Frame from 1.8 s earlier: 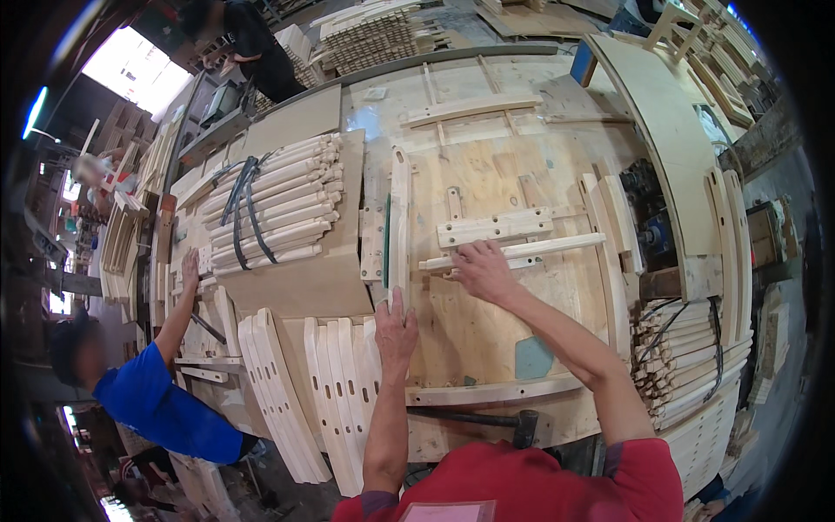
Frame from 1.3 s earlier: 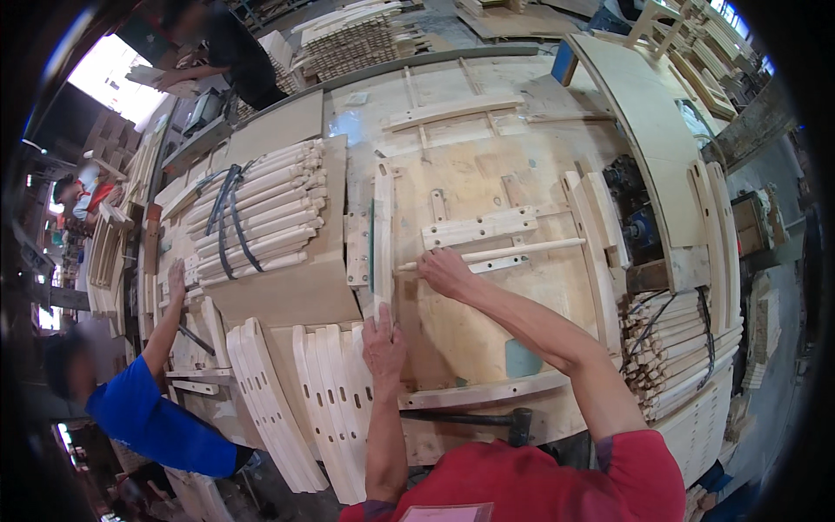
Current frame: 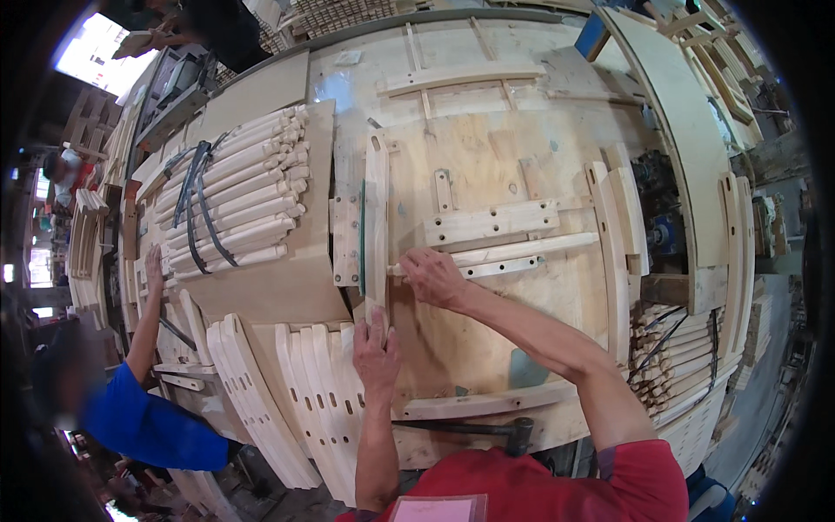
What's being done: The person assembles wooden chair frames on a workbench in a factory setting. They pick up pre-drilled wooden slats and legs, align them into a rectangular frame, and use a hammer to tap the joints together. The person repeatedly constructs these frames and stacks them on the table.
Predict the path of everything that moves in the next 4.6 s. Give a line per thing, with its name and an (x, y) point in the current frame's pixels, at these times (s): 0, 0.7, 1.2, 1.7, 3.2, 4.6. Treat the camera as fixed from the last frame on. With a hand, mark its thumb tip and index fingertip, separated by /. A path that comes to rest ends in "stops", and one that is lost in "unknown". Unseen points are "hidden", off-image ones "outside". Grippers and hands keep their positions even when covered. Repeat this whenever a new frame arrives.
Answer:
flat wooden slat with drilled holes: (461, 76) (461, 76) (470, 73) (495, 174) (509, 191) (490, 190)
left hand: (391, 331)/(376, 305) (388, 334)/(373, 313) (393, 338)/(380, 315) (392, 327)/(378, 302) (489, 224)/(474, 190) (554, 249)/(550, 220)
right hand: (407, 278)/(405, 265) (417, 156)/(406, 136) (479, 81)/(474, 69) (498, 192)/(487, 168) (601, 292)/(623, 267) (600, 310)/(619, 289)

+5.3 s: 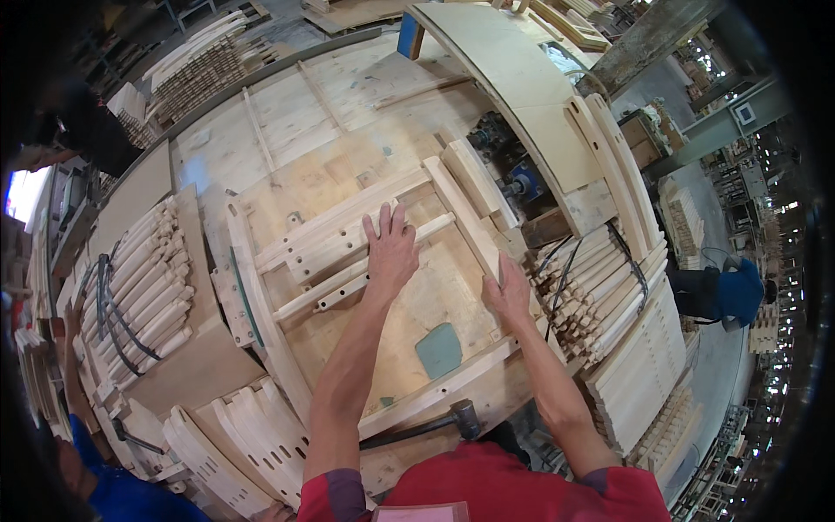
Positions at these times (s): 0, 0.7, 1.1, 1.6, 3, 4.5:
black mallet: (434, 423) (434, 423) (434, 423) (434, 423) (434, 423) (140, 318)
left hand: (417, 247)/(410, 230) (415, 246)/(406, 230) (419, 243)/(412, 222) (351, 203)/(334, 198) (399, 351)/(393, 340) (184, 351)/(207, 341)
right hand: (489, 279)/(501, 250) (481, 283)/(494, 254) (478, 288)/(490, 259) (477, 285)/(491, 257) (469, 277)/(487, 265) (470, 278)/(486, 265)

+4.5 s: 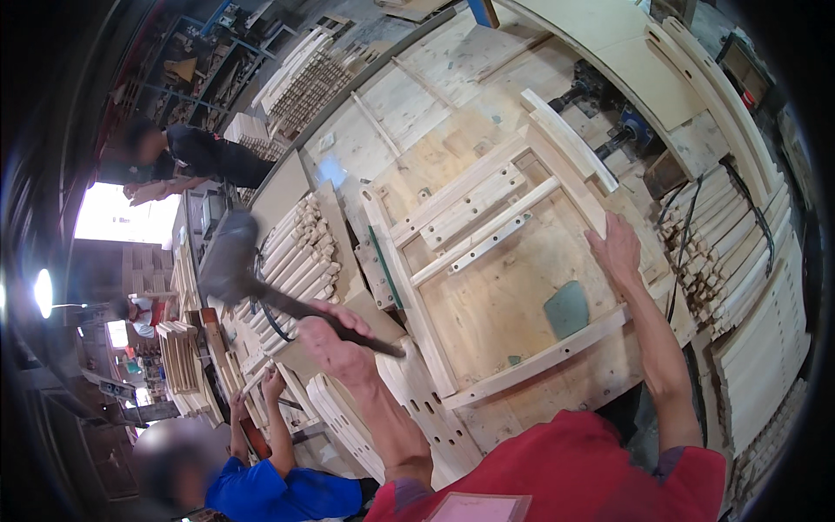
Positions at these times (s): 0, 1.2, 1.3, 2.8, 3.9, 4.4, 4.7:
curved wooden chair leg: (590, 206) (578, 199) (573, 200) (584, 198) stops
black mallet: (271, 295) (410, 298) (439, 314) (559, 405) stops
green flat shim pad: (568, 309) (568, 309) (568, 309) (353, 256) (363, 248) stops
left hand: (309, 316)/(331, 308) (415, 323)/(433, 347) (440, 340)/(453, 358) (356, 258)/(352, 264) (368, 250)/(364, 257) stops
right hand: (588, 235)/(603, 219) (582, 230)/(597, 216) (580, 229)/(595, 215) (411, 215)/(420, 199) (412, 216)/(432, 203) stops

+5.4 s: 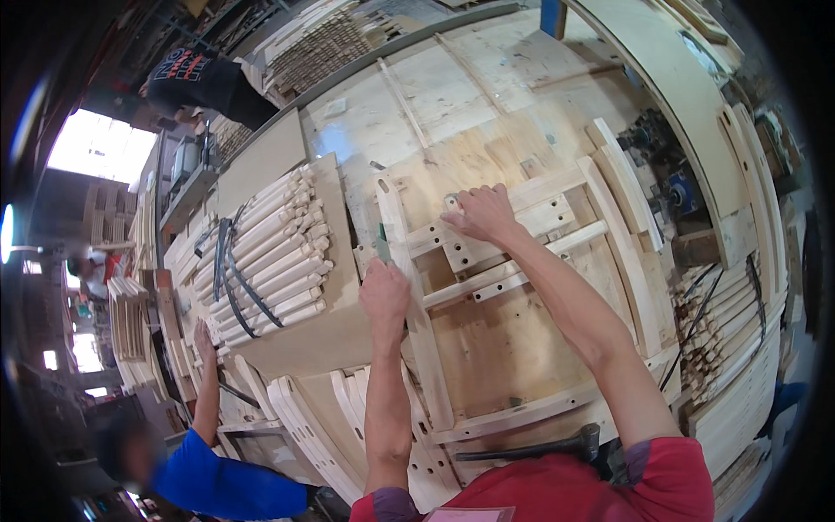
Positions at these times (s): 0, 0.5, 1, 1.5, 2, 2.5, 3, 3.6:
green flat shim pad: (382, 253) (378, 259) (378, 257) (390, 289) (381, 293) (388, 286) (397, 300) (535, 413)
left hand: (391, 263)/(382, 270) (389, 266)/(379, 273) (389, 267)/(378, 271) (397, 298)/(387, 303) (394, 303)/(384, 308) (398, 299)/(387, 304) (406, 321)/(399, 317) (444, 386)/(410, 374)
right hand: (443, 216)/(463, 206) (441, 218)/(459, 205) (440, 217)/(459, 204) (443, 214)/(462, 205) (438, 215)/(456, 205) (453, 212)/(462, 196) (618, 294)/(638, 270) (624, 292)/(616, 276)

